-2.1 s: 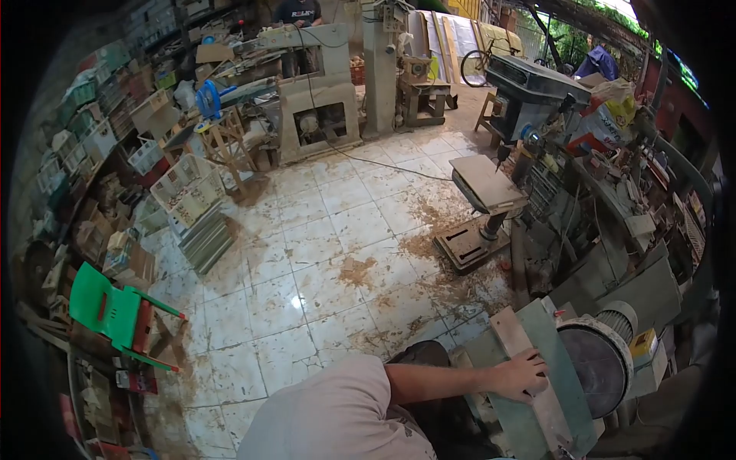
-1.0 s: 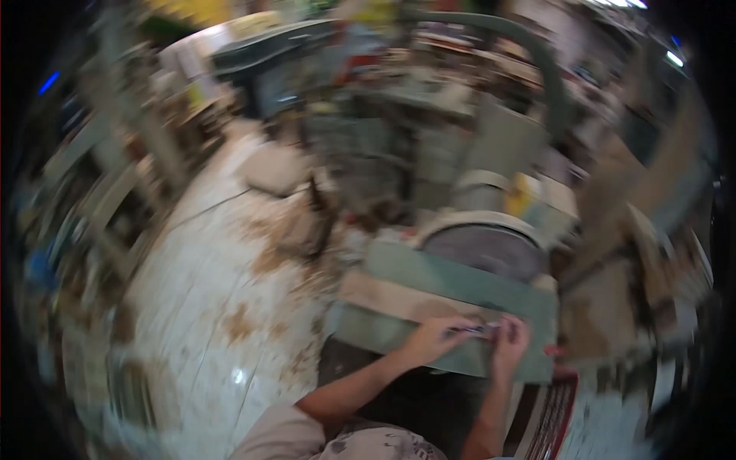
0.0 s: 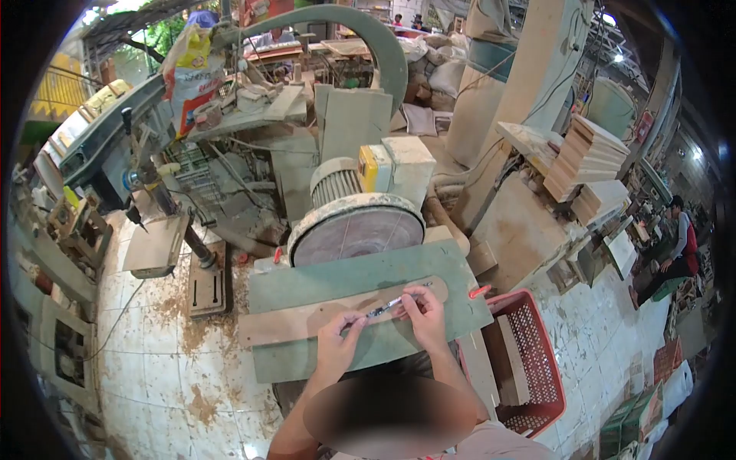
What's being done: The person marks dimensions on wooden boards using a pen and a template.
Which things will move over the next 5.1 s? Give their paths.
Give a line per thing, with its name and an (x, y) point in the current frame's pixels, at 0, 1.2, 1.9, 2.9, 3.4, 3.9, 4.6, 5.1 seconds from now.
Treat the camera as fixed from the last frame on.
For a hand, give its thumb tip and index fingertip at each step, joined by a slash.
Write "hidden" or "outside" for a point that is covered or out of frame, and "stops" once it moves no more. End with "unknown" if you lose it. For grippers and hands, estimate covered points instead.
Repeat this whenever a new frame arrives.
small dark pen cap: (345, 329) (343, 327) (337, 325) (337, 325) (331, 322) (330, 322) (332, 324) (339, 324)
left hand: (362, 321)/(362, 317) (357, 320)/(358, 314) (352, 317)/(351, 310) (351, 315)/(350, 308) (347, 314)/(346, 306) (344, 313)/(340, 299) (345, 315)/(338, 299) (351, 318)/(345, 300)

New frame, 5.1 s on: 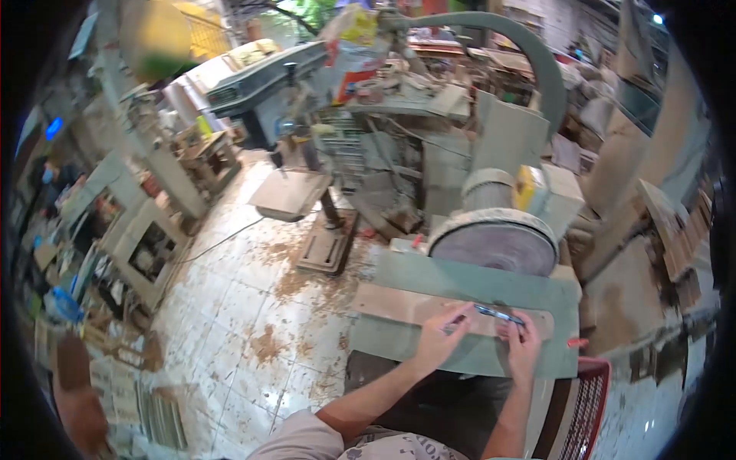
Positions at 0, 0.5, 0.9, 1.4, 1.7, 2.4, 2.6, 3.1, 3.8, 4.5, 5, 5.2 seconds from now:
right hand: (510, 324)/(511, 313) (512, 323)/(513, 312) (513, 322)/(512, 312) (514, 322)/(513, 313) (513, 322)/(513, 313) (513, 322)/(513, 314) (515, 322)/(514, 313) (514, 322)/(514, 314) (515, 321)/(514, 314) (510, 323)/(510, 316) (515, 310)/(514, 308) (513, 316)/(513, 311)

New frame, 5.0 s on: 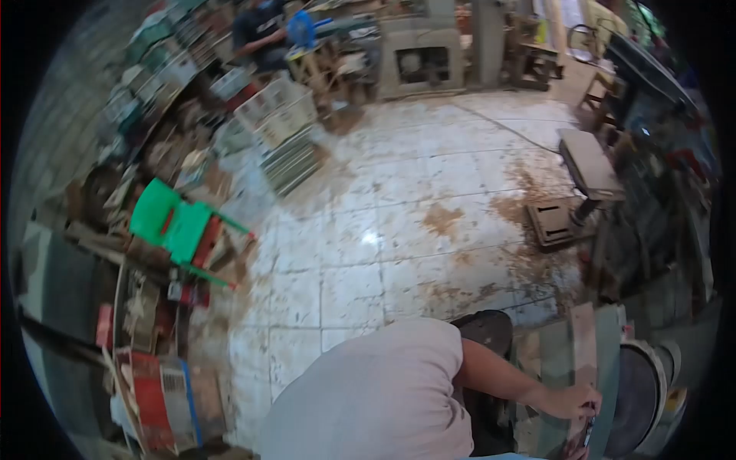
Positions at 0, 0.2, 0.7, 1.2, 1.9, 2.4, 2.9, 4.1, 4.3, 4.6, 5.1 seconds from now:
left hand: (589, 415)/(592, 411) (593, 411)/(594, 409) (587, 422)/(596, 416) (585, 420)/(601, 413) (581, 423)/(599, 416) stops

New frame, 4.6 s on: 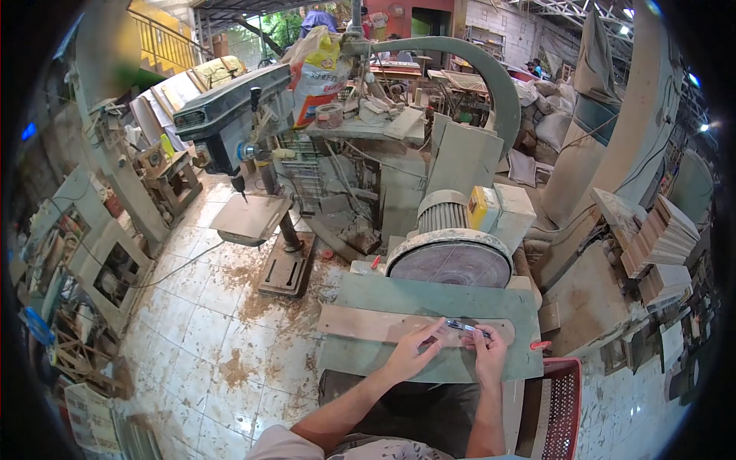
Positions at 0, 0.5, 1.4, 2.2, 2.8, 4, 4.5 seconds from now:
blue and black pen: (466, 328) (464, 327) (466, 328) (464, 328) (460, 335) (479, 337) (480, 338)
left hand: (440, 344)/(443, 317) (437, 342)/(439, 316) (439, 344)/(442, 319) (437, 341)/(439, 317) (434, 339)/(435, 333) (447, 359)/(449, 354) (449, 358)/(449, 353)
right hand: (477, 330)/(475, 326) (476, 331)/(474, 326) (477, 330)/(474, 327) (476, 330)/(475, 327) (472, 333)/(472, 330) (456, 343)/(454, 350) (459, 340)/(457, 346)

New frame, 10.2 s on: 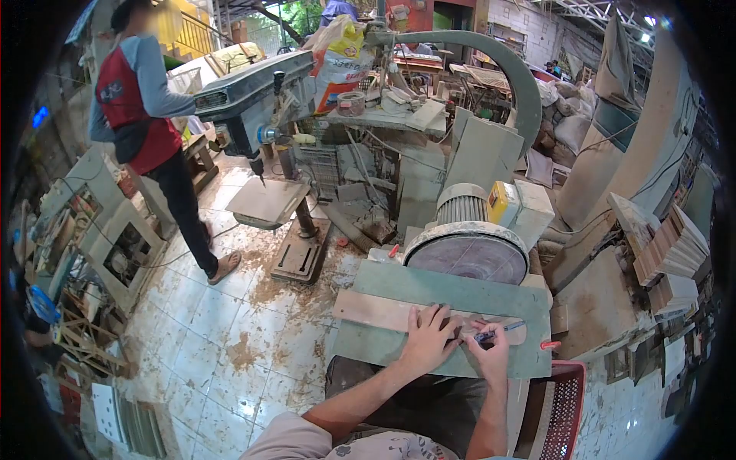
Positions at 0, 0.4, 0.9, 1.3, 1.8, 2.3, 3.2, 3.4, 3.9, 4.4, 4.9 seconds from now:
left hand: (456, 343)/(459, 318) (456, 343)/(458, 319) (457, 343)/(459, 320) (459, 343)/(463, 321) (462, 346)/(466, 326) (461, 347)/(467, 329) (460, 347)/(464, 335) (460, 347)/(461, 336) stops

